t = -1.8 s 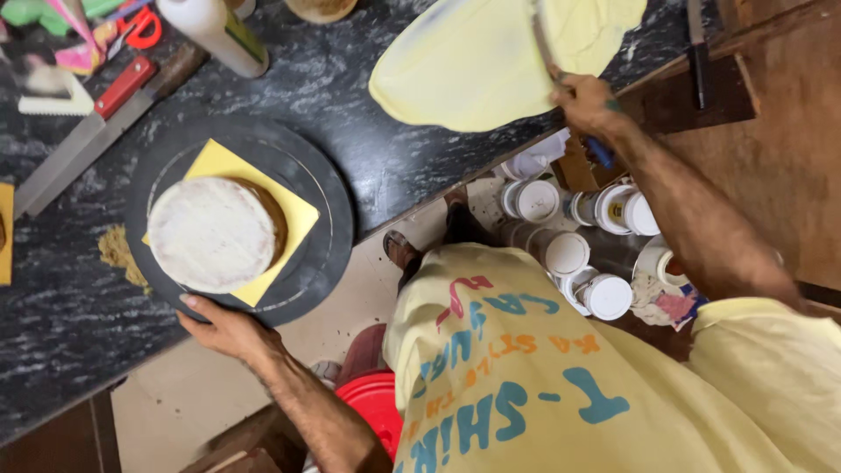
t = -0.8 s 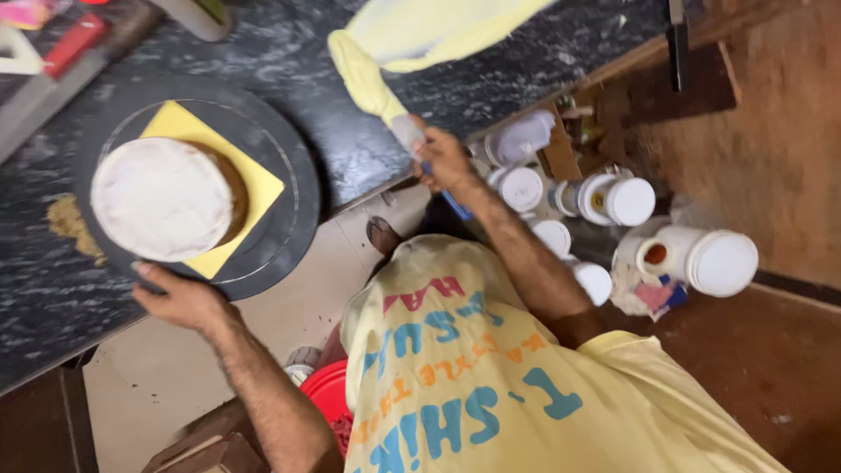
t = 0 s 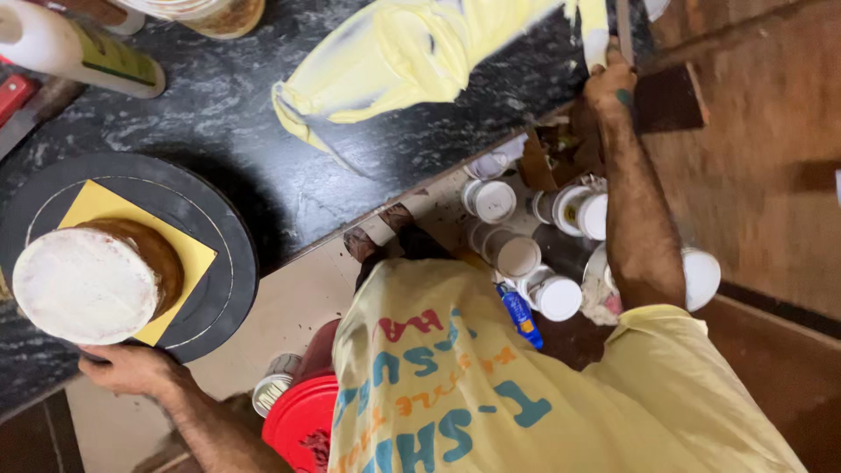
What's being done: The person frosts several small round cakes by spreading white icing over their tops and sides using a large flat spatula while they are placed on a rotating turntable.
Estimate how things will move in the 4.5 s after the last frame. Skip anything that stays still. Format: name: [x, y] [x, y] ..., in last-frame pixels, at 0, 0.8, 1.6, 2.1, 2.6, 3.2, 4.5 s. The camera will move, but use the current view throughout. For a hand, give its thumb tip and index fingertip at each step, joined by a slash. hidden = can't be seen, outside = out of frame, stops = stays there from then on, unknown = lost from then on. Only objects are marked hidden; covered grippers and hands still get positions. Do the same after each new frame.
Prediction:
blue-handled icing spatula: [597, 46] [516, 82] [490, 126] [347, 194] [489, 89] [368, 197] [480, 117]
round dark cake turntable: [125, 259] [155, 241] [122, 233] [120, 241] [114, 246] [120, 233] [105, 242]
left hand: [78, 344]/[90, 337] [72, 317]/[77, 321] [55, 321]/[66, 322] [47, 327]/[54, 334] [45, 331]/[61, 331] [52, 316]/[62, 320] [36, 327]/[62, 323]
right hand: [594, 58]/[594, 38] [525, 131]/[516, 109] [508, 156]/[505, 151] [374, 214]/[362, 188] [488, 132]/[486, 95] [399, 217]/[405, 226] [486, 151]/[499, 125]

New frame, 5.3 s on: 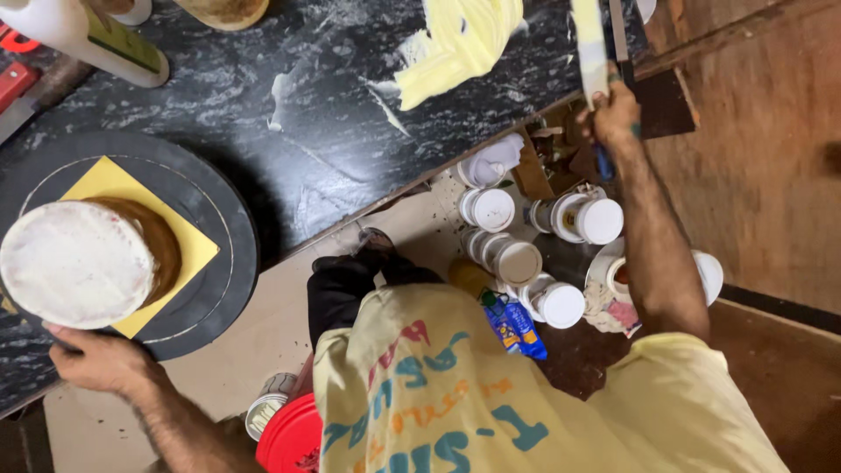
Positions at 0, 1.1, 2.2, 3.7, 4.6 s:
blue-handled icing spatula: [594, 72] [552, 57] [510, 96] [402, 137] [485, 140]
round dark cake turntable: [118, 246] [138, 236] [125, 230] [182, 258] [155, 263]
left hand: [49, 327]/[77, 330] [50, 319]/[84, 322] [43, 315]/[76, 319] [71, 327]/[85, 324] [68, 316]/[67, 305]
right hand: [598, 97]/[608, 71] [544, 107]/[549, 107] [492, 122]/[519, 128] [421, 182]/[411, 150] [527, 171]/[505, 147]

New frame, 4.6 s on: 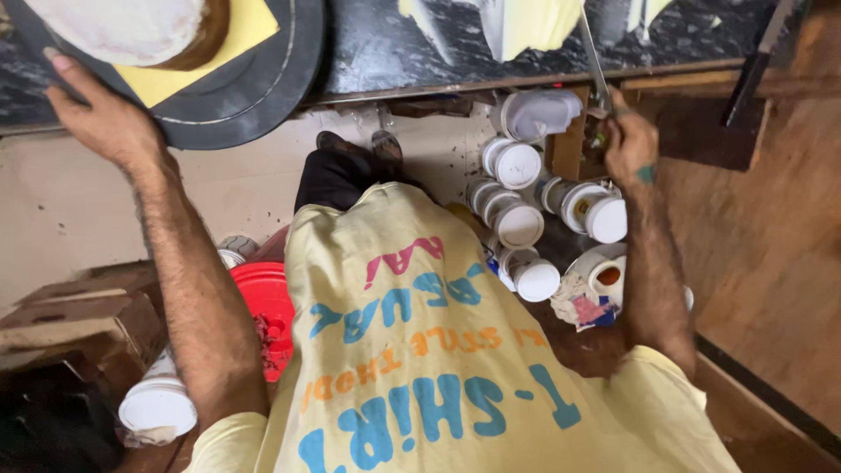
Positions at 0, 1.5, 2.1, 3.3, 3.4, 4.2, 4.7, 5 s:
blue-handled icing spatula: [595, 68] [479, 73] [270, 53] [300, 95] [286, 89] [244, 98] [301, 92] [289, 78]
round dark cake turntable: [177, 46] [230, 47] [97, 37] [155, 53] [172, 48] [99, 58] [212, 48] [195, 42]
left hand: [58, 61]/[52, 49] [119, 40]/[118, 41] [142, 45]/[134, 34] [250, 140]/[221, 116] [278, 154]/[264, 127] [85, 50]/[83, 29] [322, 157]/[325, 142] [263, 165]/[234, 114]
right hand: [620, 121]/[614, 85] [479, 139]/[483, 107] [329, 119]/[294, 84] [345, 172]/[319, 135] [330, 175]/[300, 132] [297, 181]/[266, 144] [338, 176]/[320, 133] [324, 172]/[303, 122]

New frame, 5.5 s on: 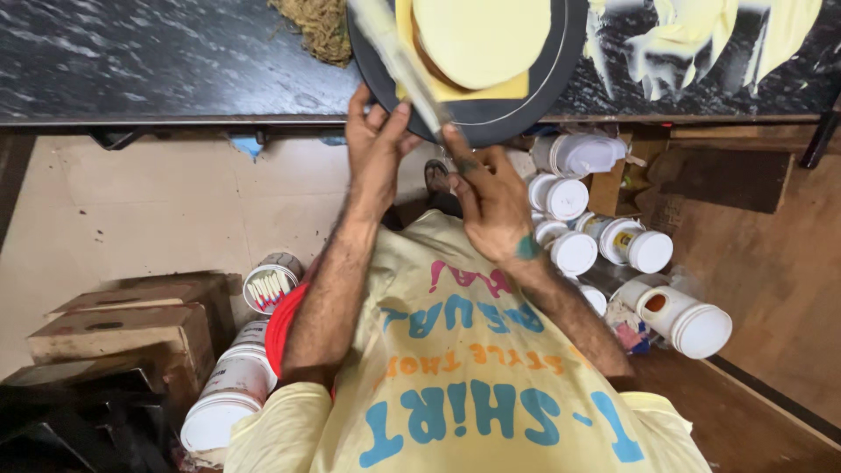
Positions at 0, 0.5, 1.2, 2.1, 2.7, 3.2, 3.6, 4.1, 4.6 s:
blue-handled icing spatula: [414, 85] [560, 10] outside outside [644, 38] [643, 46] [657, 45] [549, 58] [466, 1]
round dark cake turntable: [467, 42] [445, 45] outside outside outside outside outside outside outside
small round cake on gold board: [478, 33] [478, 33] [132, 65] [74, 46] stops
left hand: [401, 110]/[376, 85] [384, 114]/[362, 96] [140, 151]/[143, 140] outside [295, 23]/outside [319, 61]/[286, 5] [308, 47]/[275, 9] [266, 23]/[240, 21] [285, 7]/outside
right hand: [465, 170]/[462, 121] [526, 69]/[563, 32] outside outside [632, 77]/[644, 53] [628, 95]/[643, 71] [649, 81]/[659, 51] [561, 99]/[555, 94] [515, 63]/[497, 29]

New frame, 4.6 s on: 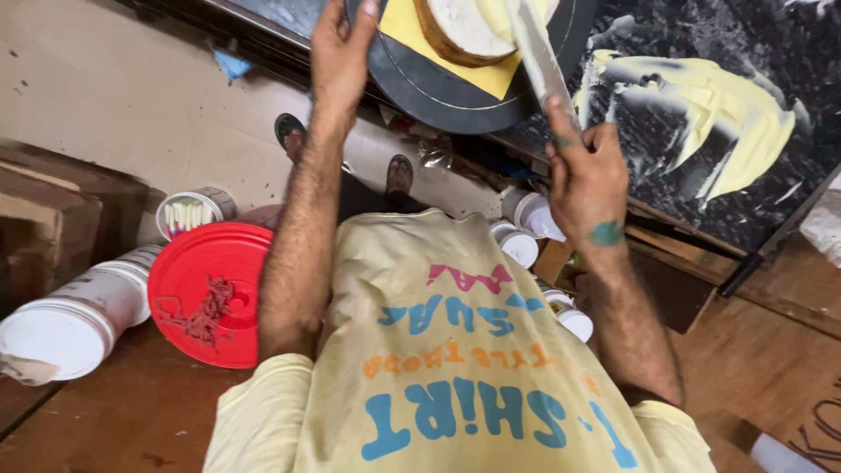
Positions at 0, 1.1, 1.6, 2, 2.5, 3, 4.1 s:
blue-handled icing spatula: [543, 68] [534, 56] [602, 81] [667, 129] [565, 83] [550, 92] [513, 101]
round dark cake turntable: [473, 33] [423, 35] [435, 3] [420, 6] [458, 41] [458, 43] [471, 51]
small round cake on gold board: [473, 24] [436, 3] outside [484, 19] stops
left hand: [368, 6]/outside [430, 54]/outside [443, 68]/outside [354, 75]/[289, 51] [394, 75]/[371, 59] [391, 65]/[378, 51] [435, 116]/[415, 94]
right hand: [567, 140]/[562, 104] [488, 52]/[545, 39] [581, 107]/[609, 98] [639, 169]/[660, 148] [568, 160]/[582, 126] [544, 158]/[551, 118] [504, 183]/[520, 140]

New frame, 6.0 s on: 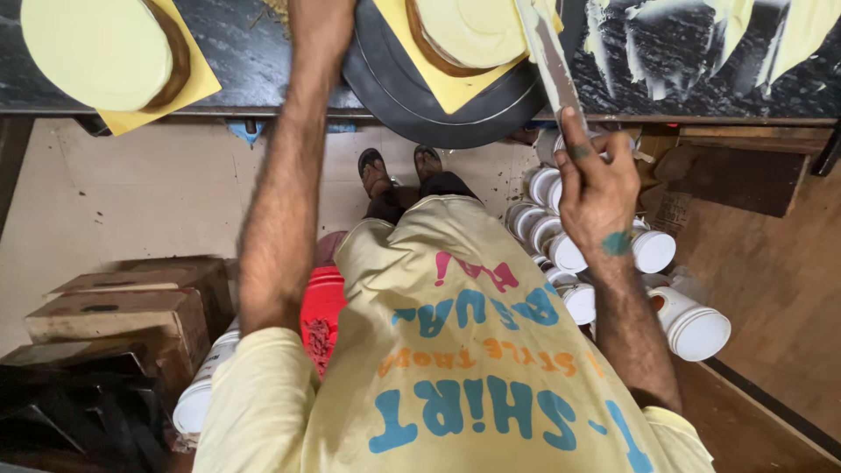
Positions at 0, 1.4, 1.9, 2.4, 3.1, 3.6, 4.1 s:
blue-handled icing spatula: [553, 72] [615, 113] [706, 34] [668, 126] [625, 122] [611, 144] [729, 6]
round dark cake turntable: hidden [452, 29] [399, 31] [447, 29] [394, 30] [400, 80] [462, 59]
small round cake on gold board: [470, 26] [493, 15] [436, 20] [492, 19] [436, 11] [426, 69] [482, 23]
right hand: [563, 148]/[572, 110] [640, 139]/[641, 133] [699, 67]/[732, 33] [661, 148]/[660, 136] [620, 194]/[623, 178] [627, 180]/[622, 171] [820, 22]/outside

